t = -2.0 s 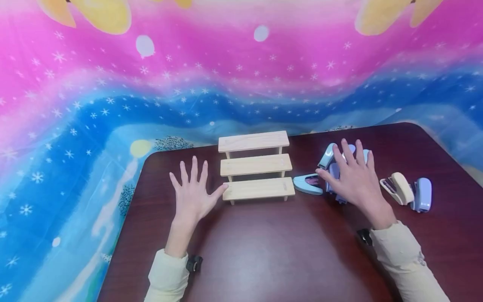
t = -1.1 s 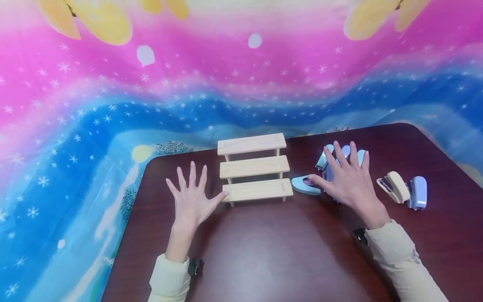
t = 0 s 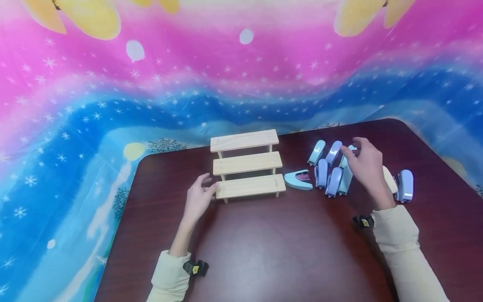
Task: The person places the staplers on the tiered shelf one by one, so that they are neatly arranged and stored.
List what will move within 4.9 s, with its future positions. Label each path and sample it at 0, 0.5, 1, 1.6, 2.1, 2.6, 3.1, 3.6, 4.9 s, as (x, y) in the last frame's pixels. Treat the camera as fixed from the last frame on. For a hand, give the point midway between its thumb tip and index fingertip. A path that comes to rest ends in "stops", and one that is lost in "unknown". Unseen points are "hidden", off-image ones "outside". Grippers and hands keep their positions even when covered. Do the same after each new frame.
light teal stapler: (347, 156) (347, 156) (350, 154) (355, 147) (339, 128) (308, 126) (280, 129) (270, 131) (268, 129)
right hand: (351, 142) (360, 142) (357, 150) (359, 144) (349, 122) (316, 116) (286, 120) (275, 124) (314, 120)

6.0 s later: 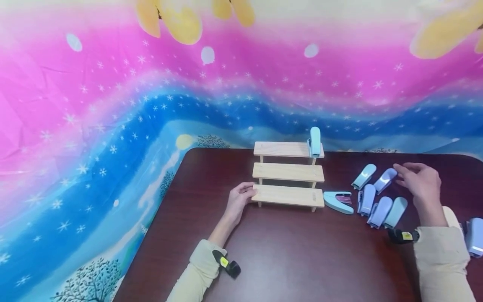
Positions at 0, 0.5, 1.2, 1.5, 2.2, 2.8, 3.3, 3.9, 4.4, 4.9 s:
lavender stapler: (385, 180) (383, 181) (384, 180) (381, 179) (386, 175) (389, 159) (383, 141) (367, 127) (353, 122) (337, 121)
right hand: (405, 165) (400, 169) (392, 175) (383, 180) (392, 173) (397, 151) (392, 131) (374, 115) (360, 110) (343, 111)

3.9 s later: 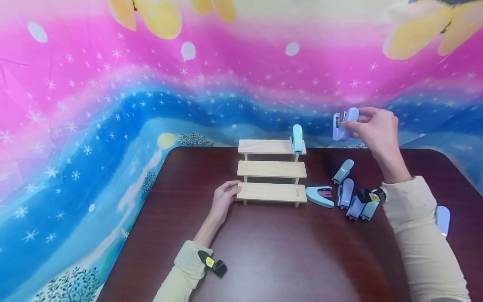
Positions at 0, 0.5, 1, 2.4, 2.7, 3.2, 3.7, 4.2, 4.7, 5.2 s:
lavender stapler: (346, 124) (333, 120) (318, 119) (278, 132) (276, 135) stops
right hand: (353, 113) (339, 108) (323, 108) (283, 123) (280, 127) (278, 130) (277, 131) (293, 121) (319, 124) (339, 134)

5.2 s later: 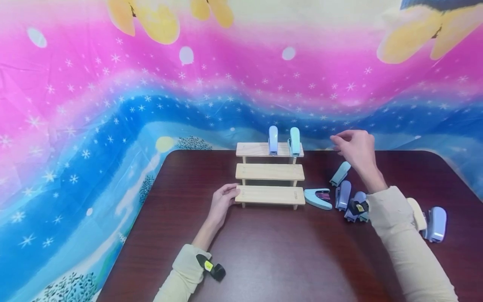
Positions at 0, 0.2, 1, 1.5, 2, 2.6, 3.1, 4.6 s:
light teal stapler: (340, 174) (340, 174) (339, 175) (339, 174) (338, 172) (337, 172) (335, 167) (329, 135)
right hand: (336, 137) (342, 143) (350, 160) (348, 165) (344, 168) (342, 173) (341, 169) (336, 125)

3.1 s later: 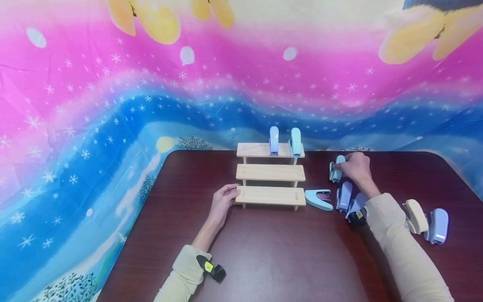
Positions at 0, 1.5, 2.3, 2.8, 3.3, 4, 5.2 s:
light teal stapler: (337, 169) (331, 136) (322, 126) (313, 122) (300, 120) (279, 122) (255, 136)
right hand: (342, 169) (337, 126) (328, 116) (318, 112) (304, 110) (283, 113) (255, 132)

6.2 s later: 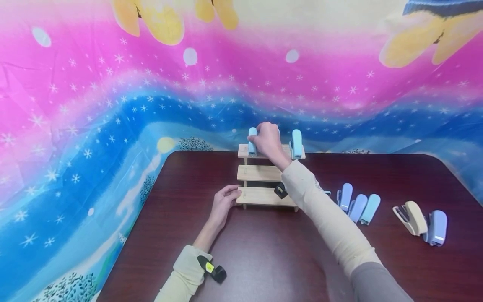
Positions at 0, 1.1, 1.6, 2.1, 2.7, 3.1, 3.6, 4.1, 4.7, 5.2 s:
lavender stapler: (358, 207) (358, 207) (358, 207) (358, 207) (358, 207) (358, 207) (362, 209) (373, 197) (368, 174) (334, 166)
light teal stapler: (370, 209) (370, 209) (370, 209) (370, 209) (372, 211) (378, 211) (389, 214) stops
right hand: (254, 138) (320, 141) (348, 157) (363, 173) (369, 183) (369, 190) (364, 203) (374, 193) (369, 166) (336, 159)

